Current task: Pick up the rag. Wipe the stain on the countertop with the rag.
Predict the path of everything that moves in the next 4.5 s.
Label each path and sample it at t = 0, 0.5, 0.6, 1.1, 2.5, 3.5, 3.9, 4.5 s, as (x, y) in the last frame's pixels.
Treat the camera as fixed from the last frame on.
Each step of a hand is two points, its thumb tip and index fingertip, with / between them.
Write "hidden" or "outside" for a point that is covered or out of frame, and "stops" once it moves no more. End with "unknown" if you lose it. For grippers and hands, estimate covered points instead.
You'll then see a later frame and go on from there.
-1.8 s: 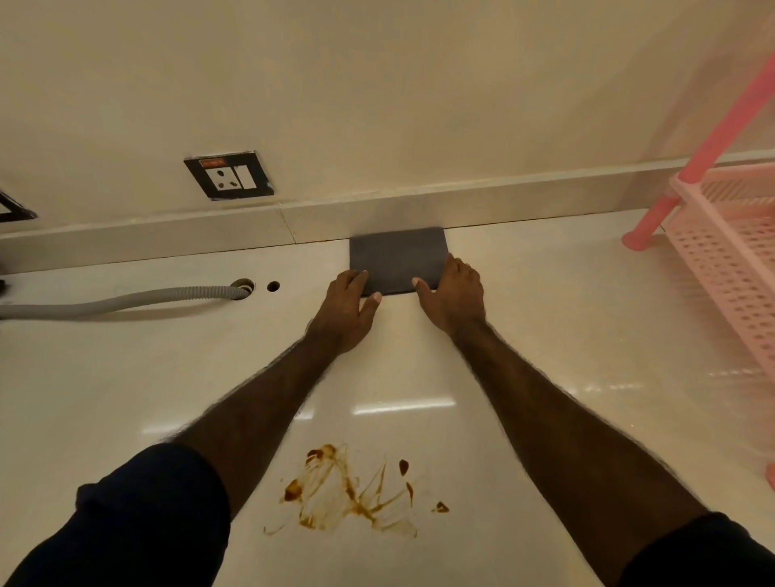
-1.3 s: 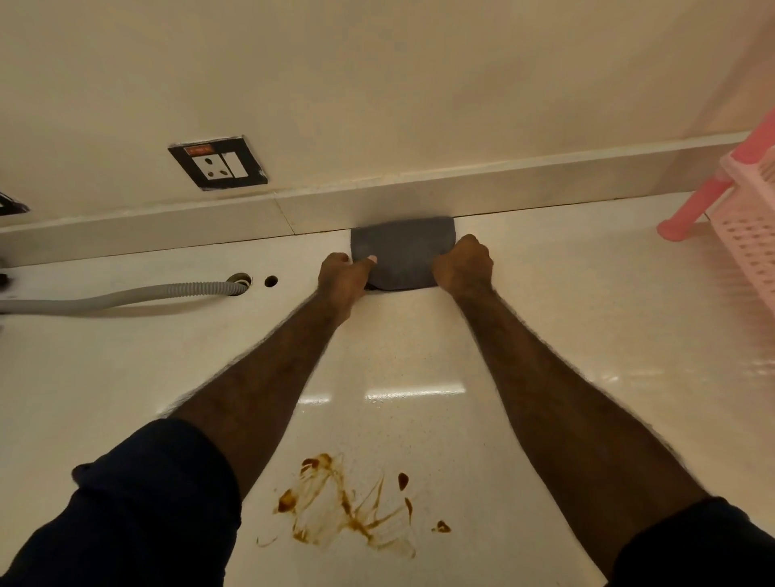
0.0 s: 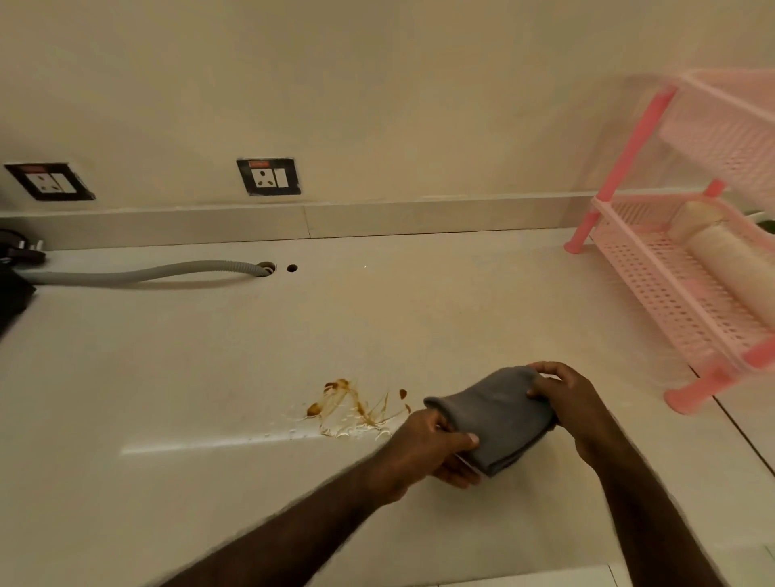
dark gray folded rag: (496, 416) (496, 460) (495, 459) (479, 467) (417, 461) (429, 453) (417, 399) (410, 450)
left hand: (477, 438)/(471, 427) (393, 485)/(388, 474) (361, 488)/(351, 463) (281, 477)/(236, 443) stops
right hand: (532, 389)/(526, 374) (507, 436)/(537, 412) (484, 438)/(516, 413) (441, 470)/(482, 421) (379, 457)/(428, 411) (396, 464)/(416, 407) (381, 417)/(404, 369) (372, 459)/(410, 400)

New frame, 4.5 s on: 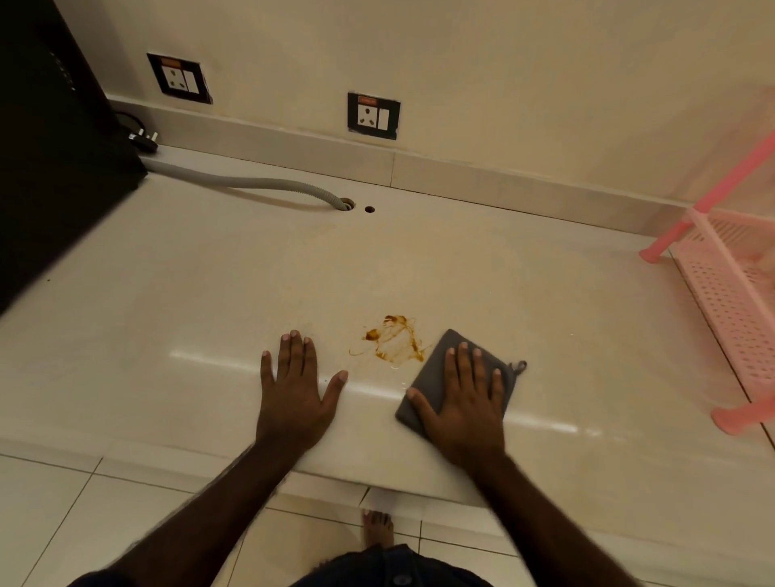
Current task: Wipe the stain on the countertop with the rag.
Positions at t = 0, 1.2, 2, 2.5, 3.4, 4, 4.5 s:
dark gray folded rag: (457, 390) (480, 417) (455, 427) (519, 362) (448, 415) (465, 372) (506, 403)
right hand: (423, 386)/(464, 348) (441, 390)/(478, 363) (414, 397)/(460, 378) (491, 334)/(529, 329) (415, 412)/(436, 369) (436, 360)/(459, 331) (484, 385)/(504, 356)

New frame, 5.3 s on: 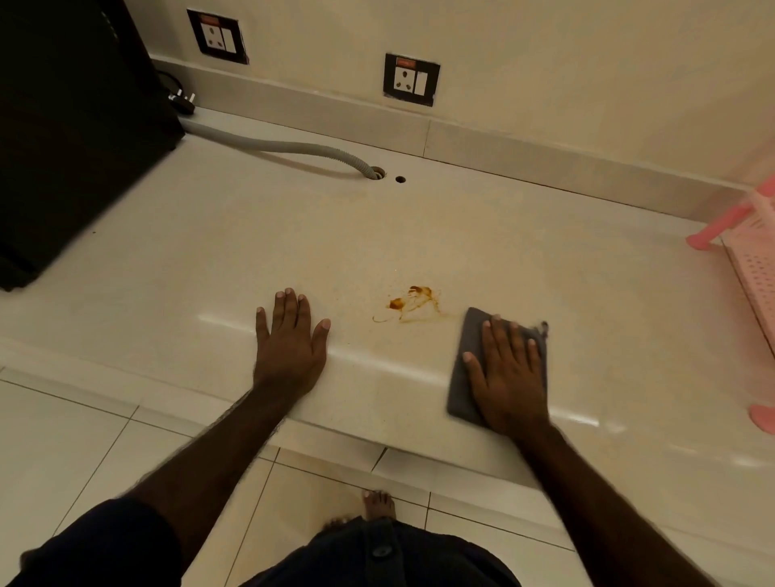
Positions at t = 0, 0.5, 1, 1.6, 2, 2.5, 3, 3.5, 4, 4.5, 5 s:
dark gray folded rag: (498, 372) (386, 383) (510, 360) (397, 384) (486, 355) (422, 294) (509, 346) (480, 320) (410, 283) (503, 324) (397, 338)
right hand: (472, 355)/(490, 323) (347, 377)/(363, 331) (483, 344)/(504, 316) (360, 374)/(386, 331) (460, 339)/(483, 313) (390, 288)/(412, 259) (482, 330)/(506, 306) (459, 309)/(482, 284) (381, 285)/(386, 250) (476, 329)/(479, 292) (359, 339)/(374, 299)

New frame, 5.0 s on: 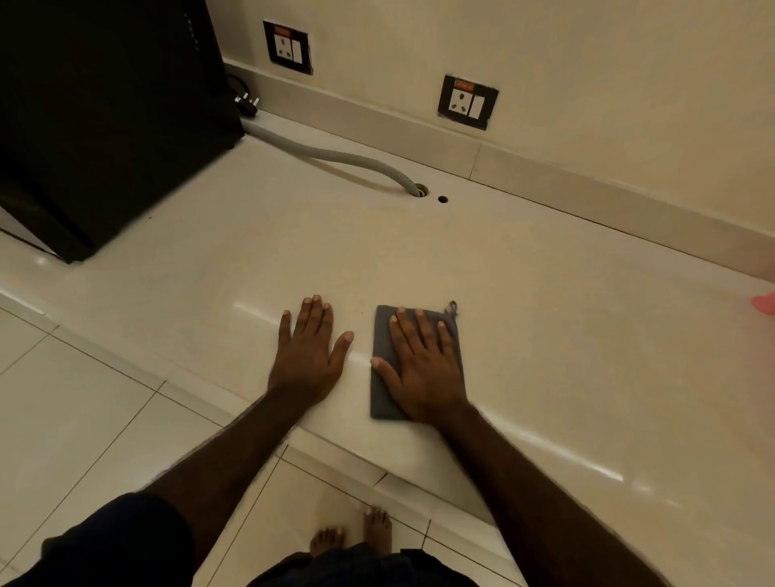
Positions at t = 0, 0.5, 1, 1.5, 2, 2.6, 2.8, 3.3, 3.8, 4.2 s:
dark gray folded rag: (417, 362) (542, 415) (425, 365) (489, 302) (420, 330) (435, 396) (435, 388) (500, 347) (477, 377) (389, 383)
left hand: (345, 333)/(325, 303) (345, 333)/(325, 303) (343, 332)/(325, 303) (346, 333)/(325, 303) (348, 333)/(325, 303) (349, 336)/(324, 302) (349, 338)/(325, 303) (347, 335)/(324, 303) (315, 336)/(295, 304) (310, 332)/(295, 302)
right hand: (377, 358)/(398, 318) (496, 411)/(520, 366) (393, 355)/(420, 316) (459, 280)/(497, 271) (387, 329)/(396, 293) (399, 379)/(429, 344) (403, 374)/(430, 339) (463, 326)/(502, 311) (445, 365)/(473, 333) (351, 373)/(386, 332)

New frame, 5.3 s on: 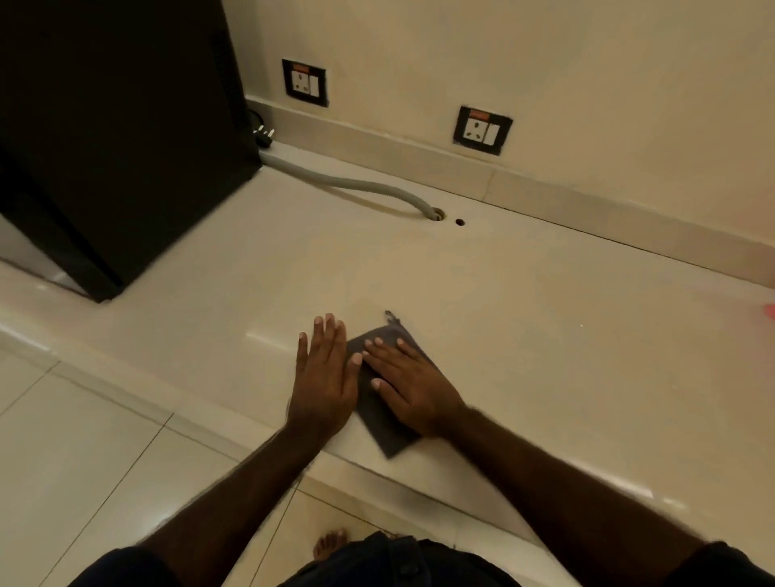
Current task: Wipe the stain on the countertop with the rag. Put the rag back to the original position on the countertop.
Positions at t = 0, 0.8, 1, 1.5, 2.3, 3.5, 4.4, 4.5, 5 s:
dark gray folded rag: (390, 385) (540, 455) (480, 400) (378, 405) (565, 493) (404, 451) (465, 397) (489, 380) (559, 298)
left hand: (361, 357)/(350, 324) (542, 431)/(557, 395) (478, 376)/(488, 345) (376, 389)/(376, 349) (575, 479)/(582, 430) (394, 412)/(371, 373) (457, 341)/(456, 338) (472, 330)/(468, 328) (532, 260)/(526, 257)
right hand: (378, 384)/(373, 350) (534, 468)/(568, 437) (474, 414)/(503, 379) (388, 428)/(404, 383) (577, 510)/(609, 484) (470, 485)/(483, 496) (525, 399)/(527, 393) (547, 384)/(550, 373) (609, 295)/(609, 287)

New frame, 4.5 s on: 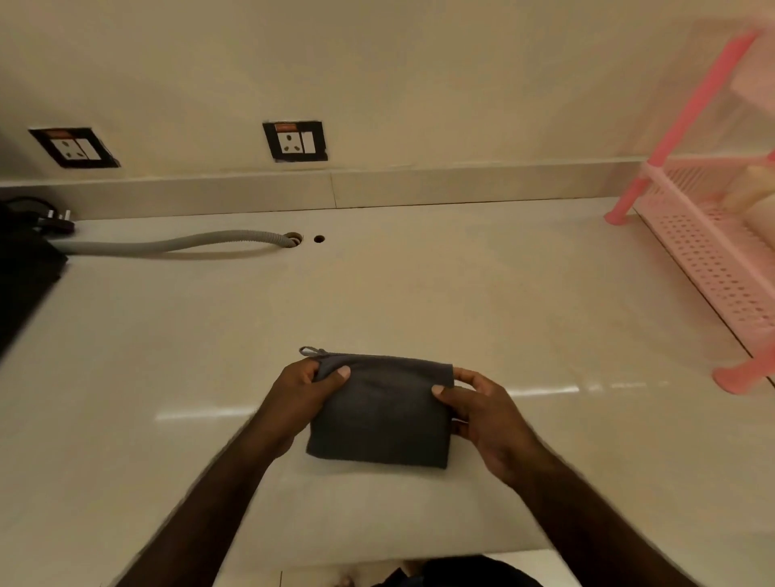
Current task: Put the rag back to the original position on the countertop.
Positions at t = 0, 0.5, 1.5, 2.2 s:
dark gray folded rag: (381, 409) (429, 286) (424, 220) (425, 213)
left hand: (344, 367)/(345, 362) (391, 259)/(386, 256) (388, 196)/(385, 202) (414, 219)/(402, 196)
right hand: (436, 388)/(438, 373) (471, 267)/(469, 258) (455, 201)/(464, 193) (429, 220)/(442, 202)

